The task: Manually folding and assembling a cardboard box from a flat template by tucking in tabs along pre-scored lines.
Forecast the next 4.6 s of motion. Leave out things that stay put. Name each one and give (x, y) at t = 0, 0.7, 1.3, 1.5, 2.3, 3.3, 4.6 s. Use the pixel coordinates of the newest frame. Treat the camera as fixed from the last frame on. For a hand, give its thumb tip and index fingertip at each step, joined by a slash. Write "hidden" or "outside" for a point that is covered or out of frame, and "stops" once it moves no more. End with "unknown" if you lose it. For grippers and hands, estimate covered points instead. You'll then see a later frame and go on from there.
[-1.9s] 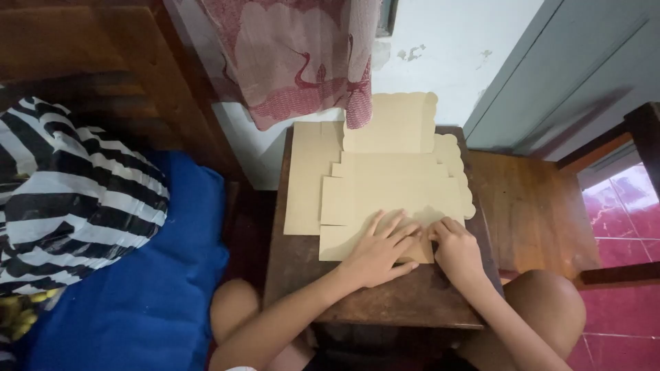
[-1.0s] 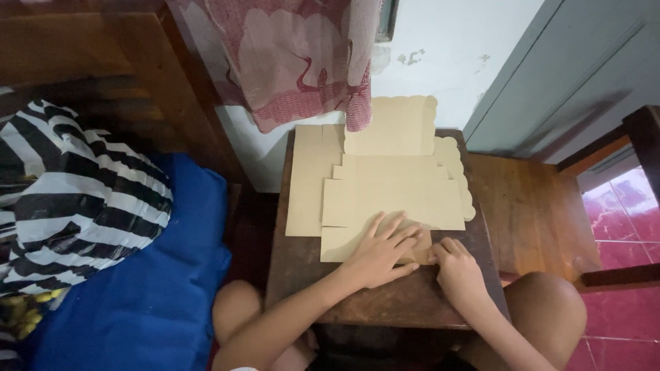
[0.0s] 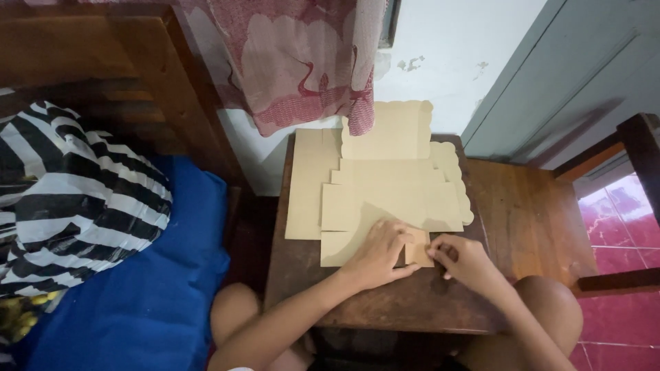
left hand: (420, 267)/(413, 242) (424, 280)/(434, 260) (411, 273)/(404, 269) (396, 258)/(390, 251) (341, 219)/(338, 216) (340, 209)/(328, 187) (370, 256)/(372, 257)
right hand: (438, 255)/(432, 256) (417, 220)/(416, 200) (393, 226)/(385, 223) (388, 241)/(387, 231) (364, 261)/(358, 223) (358, 264)/(350, 228) (381, 234)/(373, 216)

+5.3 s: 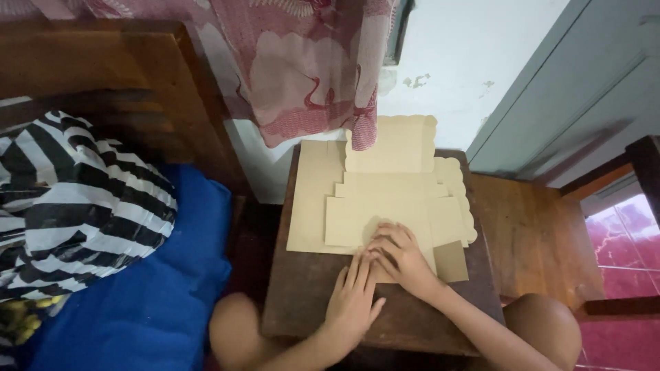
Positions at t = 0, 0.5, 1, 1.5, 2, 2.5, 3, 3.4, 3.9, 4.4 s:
tan scalloped cardboard box template: (390, 203) (391, 205) (397, 203) (395, 202) (394, 202) (394, 203) (395, 205) (391, 208) (391, 212) (396, 222)
left hand: (385, 299)/(373, 262) (385, 320)/(376, 280) (385, 302)/(370, 270) (384, 279)/(365, 248) (366, 277)/(364, 262) (368, 290)/(362, 267) (365, 301)/(360, 276) (369, 315)/(362, 293) (358, 309)/(359, 287) (366, 270)/(365, 265)
right hand: (375, 254)/(369, 248) (376, 258)/(372, 250) (378, 259)/(373, 249) (375, 269)/(367, 249) (369, 271)/(363, 237) (371, 268)/(361, 238) (368, 270)/(361, 239) (371, 269)/(358, 241) (370, 282)/(360, 249) (372, 295)/(368, 255)

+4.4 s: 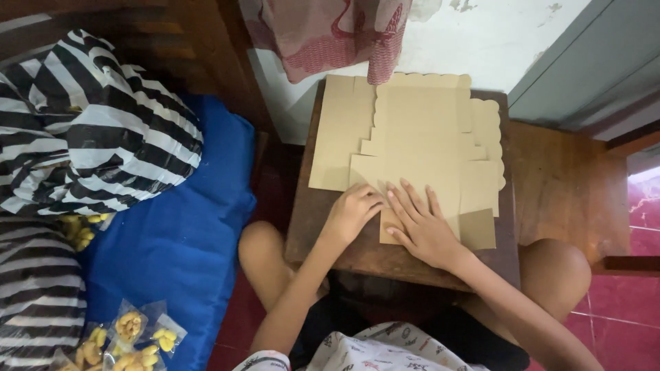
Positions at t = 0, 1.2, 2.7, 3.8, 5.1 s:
left hand: (383, 208)/(382, 204) (383, 211)/(379, 216) (384, 228)/(370, 242) (388, 220)/(380, 223) (375, 211)/(376, 217)
right hand: (387, 232)/(386, 194) (386, 230)/(390, 190) (386, 230)/(385, 193) (385, 234)/(382, 198) (384, 248)/(387, 195)

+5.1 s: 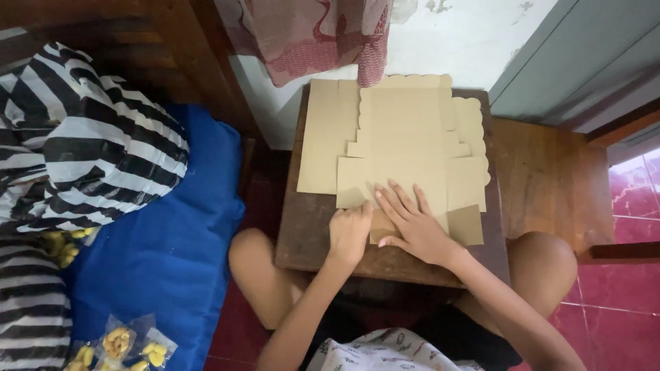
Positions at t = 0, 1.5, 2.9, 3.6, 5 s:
left hand: (365, 212)/(366, 217) (371, 241)/(365, 245) (376, 257)/(363, 220) (353, 231)/(347, 210) (394, 103)/(388, 78)
right hand: (375, 248)/(375, 195) (376, 244)/(375, 195) (397, 221)/(394, 178) (368, 229)/(377, 215) (415, 122)/(412, 113)

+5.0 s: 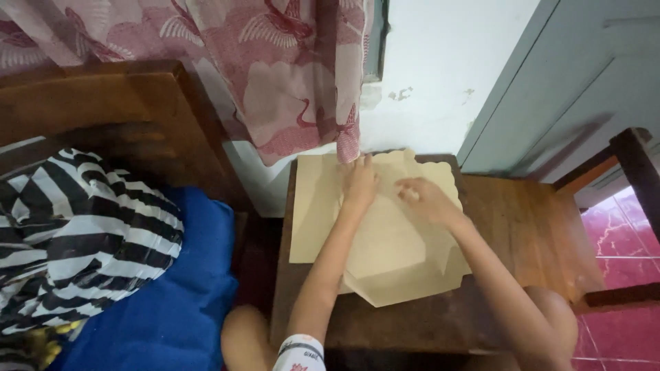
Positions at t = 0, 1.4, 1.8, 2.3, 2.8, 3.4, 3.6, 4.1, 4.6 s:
tan scalloped cardboard box template: (396, 227) (406, 239) (411, 242) (412, 240) (409, 235) (404, 227) stops
left hand: (377, 175)/(369, 154) (429, 158)/(413, 153) (421, 154)/(396, 170) (434, 152)/(411, 180) (408, 164)/(406, 156) (416, 151)/(409, 155) (414, 157)/(413, 156) (408, 153)/(415, 156) (413, 159)/(416, 156)
right hand: (398, 192)/(394, 184) (430, 162)/(427, 156) (440, 167)/(423, 165) (432, 167)/(423, 152) (431, 155)/(430, 141) (432, 153)/(433, 143) (432, 149)/(433, 143) stops

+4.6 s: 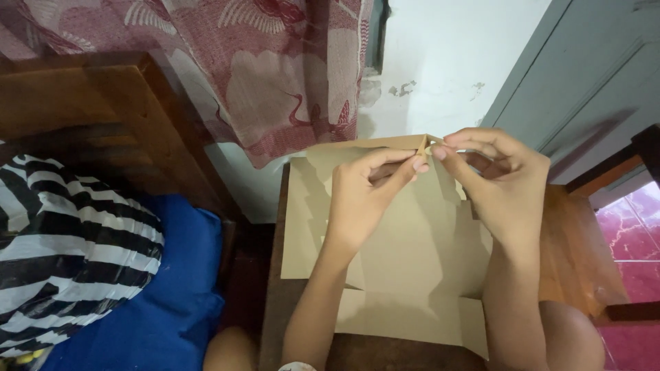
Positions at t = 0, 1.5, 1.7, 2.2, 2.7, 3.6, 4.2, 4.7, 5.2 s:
right hand: (437, 147)/(444, 141) (432, 153)/(451, 143) (435, 152)/(446, 148) (449, 145)/(455, 137) (441, 148)/(456, 142) (439, 152)/(450, 148) (449, 157)/(445, 152) (446, 160)/(442, 151) (428, 154)/(435, 156)

